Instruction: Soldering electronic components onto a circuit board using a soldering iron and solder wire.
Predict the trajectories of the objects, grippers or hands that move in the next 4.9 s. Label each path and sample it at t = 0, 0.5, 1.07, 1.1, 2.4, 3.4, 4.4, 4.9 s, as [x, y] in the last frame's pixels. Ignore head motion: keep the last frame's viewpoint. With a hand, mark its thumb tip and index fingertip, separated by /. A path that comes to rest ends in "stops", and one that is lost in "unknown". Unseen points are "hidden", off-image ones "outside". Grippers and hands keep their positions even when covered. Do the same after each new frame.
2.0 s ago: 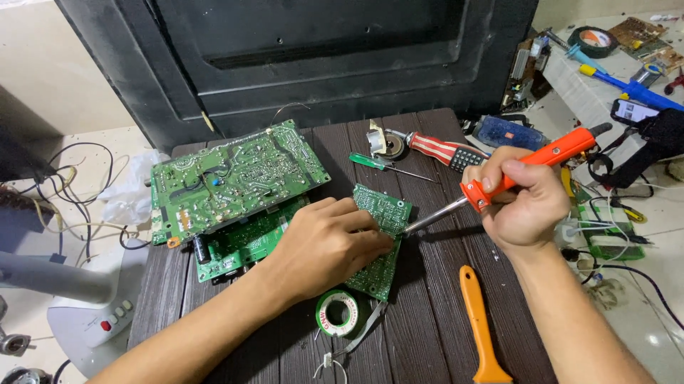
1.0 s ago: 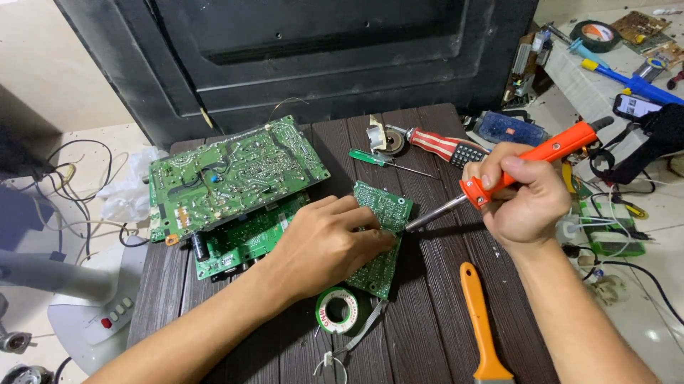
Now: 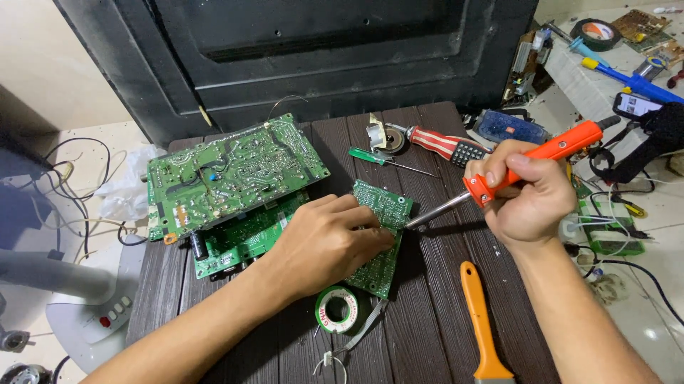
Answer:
orange soldering iron: [511, 175] [511, 175] [513, 175] [513, 175] [506, 156] [518, 178] [512, 180] [510, 182]
right hand: [521, 160]/[504, 183] [520, 160]/[504, 182] [523, 161]/[506, 181] [522, 161]/[506, 181] [521, 164]/[489, 146] [536, 157]/[512, 186] [526, 163]/[510, 190] [523, 165]/[506, 191]

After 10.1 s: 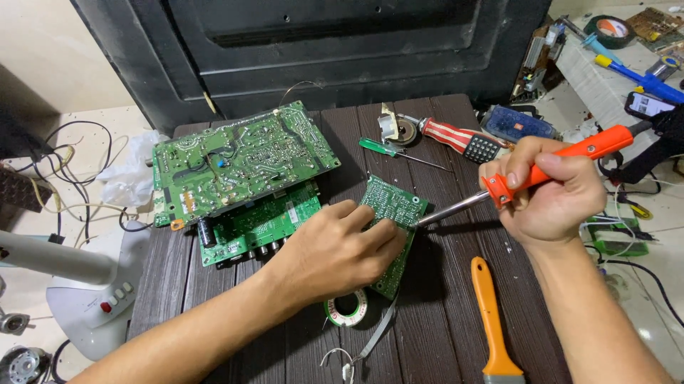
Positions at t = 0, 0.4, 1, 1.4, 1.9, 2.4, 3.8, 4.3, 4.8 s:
orange soldering iron: [530, 175] [537, 173] [537, 173] [540, 175] [536, 173] [538, 173] [521, 182] [520, 183] [518, 186]
small green circuit board: [389, 235] [388, 233] [387, 237] [389, 241] [386, 243] [388, 246] [389, 251] stops
left hand: [385, 237]/[388, 231] [386, 237]/[385, 231] [386, 236]/[381, 232] [392, 239]/[391, 234] [386, 241]/[391, 230] [389, 243]/[388, 237] [381, 252]/[388, 242] [383, 250]/[387, 238] [382, 269]/[389, 243]
right hand: [546, 162]/[527, 185] [558, 153]/[536, 177] [558, 156]/[536, 178] [561, 156]/[537, 180] [557, 156]/[531, 177] [560, 155]/[536, 178] [534, 165]/[517, 192] [532, 168]/[513, 193] [533, 173]/[513, 196]

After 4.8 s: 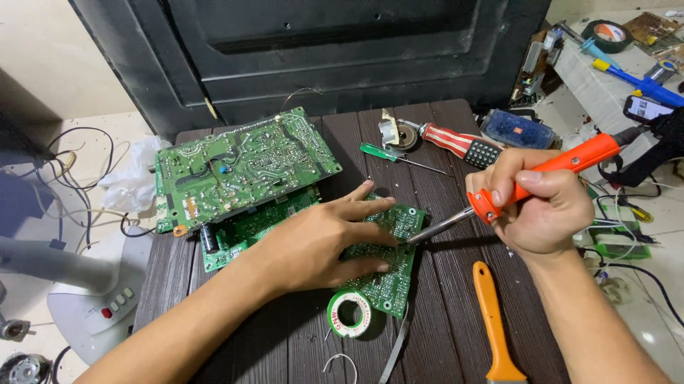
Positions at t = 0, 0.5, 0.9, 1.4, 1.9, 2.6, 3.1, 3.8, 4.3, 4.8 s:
orange soldering iron: [515, 190] [518, 196] [521, 199] [524, 192] [533, 188] [596, 125] [473, 187] [476, 198] [470, 204] [463, 216]
green solder wire spool: [349, 314] [349, 314] [349, 314] [349, 314] [349, 314] [379, 246] [388, 188] [392, 215] [348, 245] [343, 254]
left hand: [382, 272]/[389, 246] [381, 275]/[384, 243] [383, 273]/[386, 234] [385, 274]/[387, 236] [360, 360]/[314, 295] [371, 287]/[371, 237] [386, 214]/[381, 177] [373, 232]/[395, 178] [339, 240]/[369, 225] [349, 248]/[358, 242]
right hand: [530, 176]/[511, 200] [527, 188]/[509, 207] [529, 199]/[508, 211] [540, 186]/[521, 203] [551, 178]/[532, 199] outside/[615, 113] [417, 227]/[458, 195] [430, 232]/[465, 206] [425, 237]/[458, 221] [435, 243]/[447, 225]

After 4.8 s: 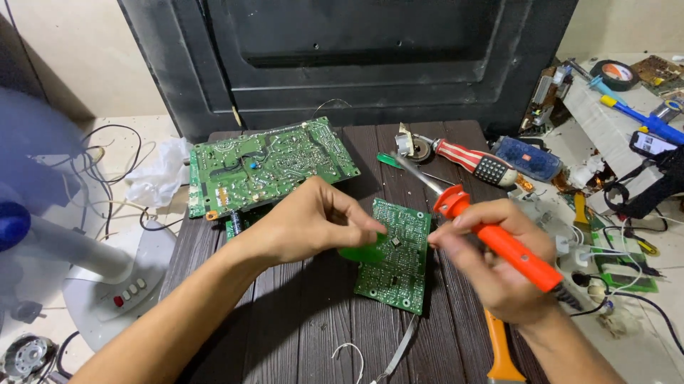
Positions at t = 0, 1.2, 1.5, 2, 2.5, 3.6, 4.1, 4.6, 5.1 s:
orange soldering iron: [477, 219] [538, 238] [536, 238] [536, 237] [542, 237] [535, 237] stops
right hand: [449, 243]/[462, 226] [552, 221]/[529, 240] [550, 220]/[525, 238] [550, 220]/[528, 237] [554, 221]/[530, 241] [547, 221]/[524, 242] [549, 220]/[523, 239] [546, 221]/[523, 242] [547, 217]/[529, 240]

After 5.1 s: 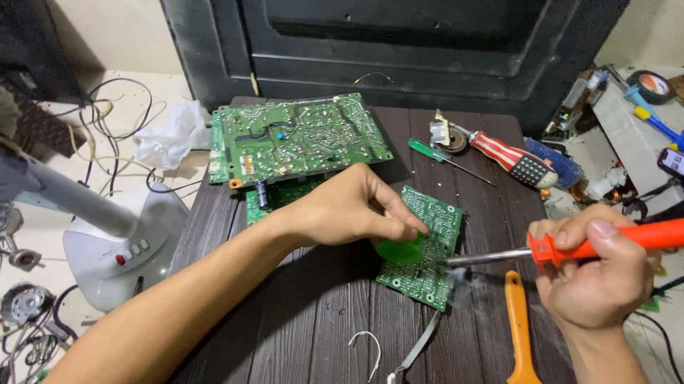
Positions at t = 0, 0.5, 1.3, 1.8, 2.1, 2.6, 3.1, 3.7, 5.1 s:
orange soldering iron: [582, 245] [581, 243] [585, 245] [585, 247] [586, 246] [602, 246] [607, 247] [614, 249] [603, 247]
green solder wire spool: [400, 247] [396, 250] [395, 249] [394, 247] [389, 249] [351, 283] [360, 263] hidden hidden
left hand: [404, 234]/[417, 232] [401, 237]/[405, 242] [401, 235]/[404, 242] [397, 233]/[399, 238] [394, 233]/[395, 242] [366, 282]/[382, 279] [385, 255]/[368, 255] [403, 297]/[424, 247] [439, 306]/[431, 226]
right hand: [605, 230]/[580, 251] [606, 226]/[579, 247] [614, 225]/[588, 247] [612, 224]/[585, 249] [614, 230]/[586, 253] [617, 234]/[590, 248] [626, 234]/[595, 246] [635, 235]/[602, 246] [622, 232]/[589, 240]

